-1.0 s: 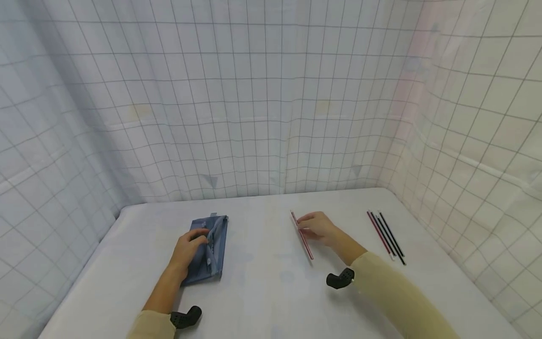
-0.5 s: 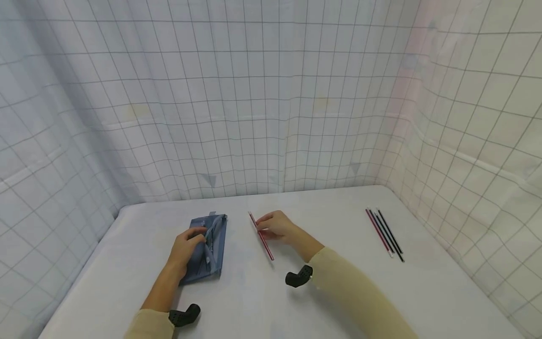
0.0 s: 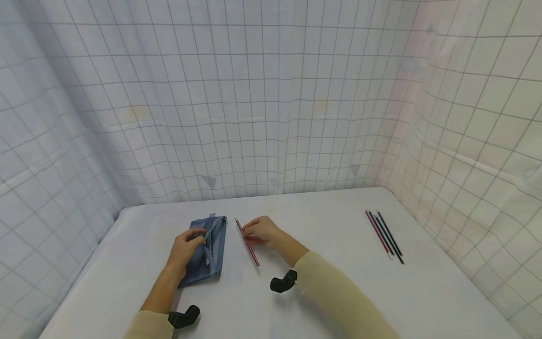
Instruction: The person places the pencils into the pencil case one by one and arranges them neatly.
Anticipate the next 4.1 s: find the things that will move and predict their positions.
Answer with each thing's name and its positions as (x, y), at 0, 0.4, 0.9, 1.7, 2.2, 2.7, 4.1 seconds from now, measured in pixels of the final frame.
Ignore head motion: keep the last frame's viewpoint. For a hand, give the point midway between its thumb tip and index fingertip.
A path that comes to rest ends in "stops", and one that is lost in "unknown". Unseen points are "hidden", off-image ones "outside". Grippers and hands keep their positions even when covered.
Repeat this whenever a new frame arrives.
pair of red pencils: (247, 242) (247, 243) (228, 244) (214, 245) stops
right hand: (234, 232) (233, 232) (216, 232) (207, 232) (219, 226) (245, 216) (305, 205)

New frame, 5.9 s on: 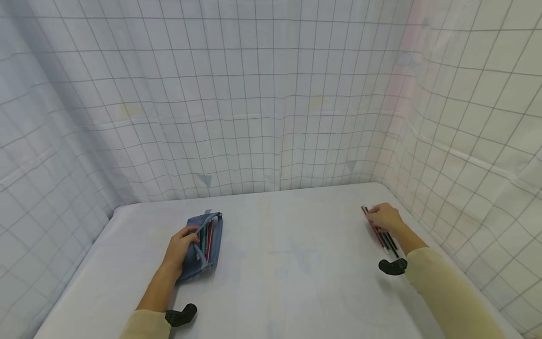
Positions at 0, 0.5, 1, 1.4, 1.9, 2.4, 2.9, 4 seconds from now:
pink and white pencil pair: (374, 230) (372, 230) (371, 228) (372, 227) (365, 223) (348, 218) (324, 217) (273, 225)
right hand: (359, 215) (361, 223) (361, 223) (361, 221) (353, 214) (335, 212) (311, 210) (260, 219)

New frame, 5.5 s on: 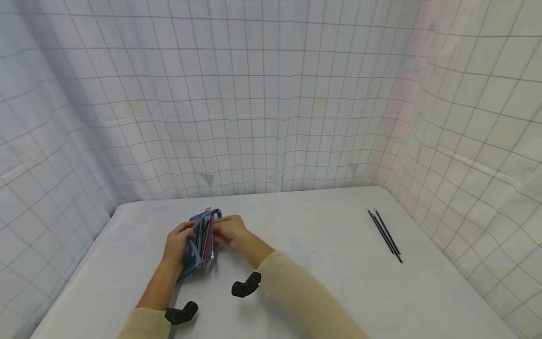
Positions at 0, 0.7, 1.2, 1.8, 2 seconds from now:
right hand: (203, 225) (197, 228) (202, 225) (221, 215) (227, 212)

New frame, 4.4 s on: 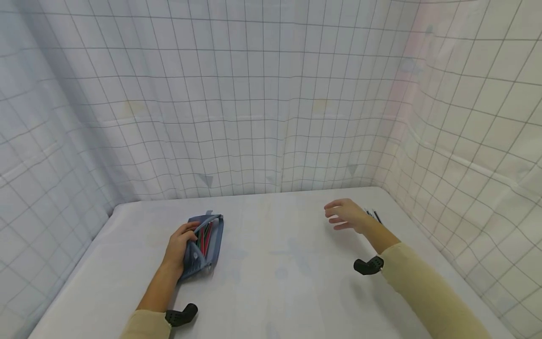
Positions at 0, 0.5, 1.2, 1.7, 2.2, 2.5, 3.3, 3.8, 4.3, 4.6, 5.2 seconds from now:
dark blue and white pencil pair: (368, 213) (368, 213) (381, 232) (379, 231) (379, 231) (379, 229) (360, 221) (339, 220) (322, 224) (314, 226) (279, 232)
right hand: (317, 210) (350, 213) (366, 221) (366, 223) (367, 225) (366, 221) (348, 213) (328, 213) (311, 216) (303, 218) (269, 225)

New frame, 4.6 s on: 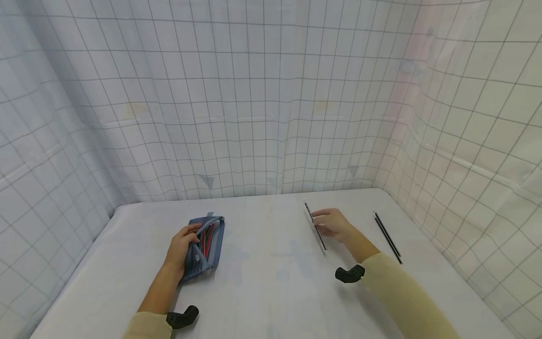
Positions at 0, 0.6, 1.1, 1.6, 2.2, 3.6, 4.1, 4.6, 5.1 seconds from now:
dark blue and white pencil pair: (315, 227) (280, 234) (263, 237) (249, 241) (219, 242) (204, 248) (206, 247) hidden hidden
right hand: (303, 219) (269, 226) (251, 230) (237, 235) (210, 234) (195, 239) (200, 237) (212, 228) (232, 222)

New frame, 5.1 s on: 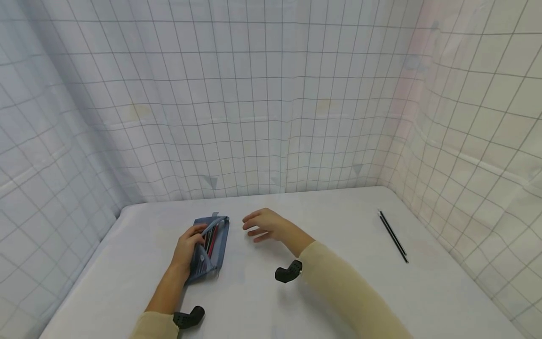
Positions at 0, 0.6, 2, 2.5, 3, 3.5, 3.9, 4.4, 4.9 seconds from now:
right hand: (236, 222) (258, 218) (330, 216) (358, 213) (373, 216) (376, 226) (373, 226) (376, 223) (369, 218)

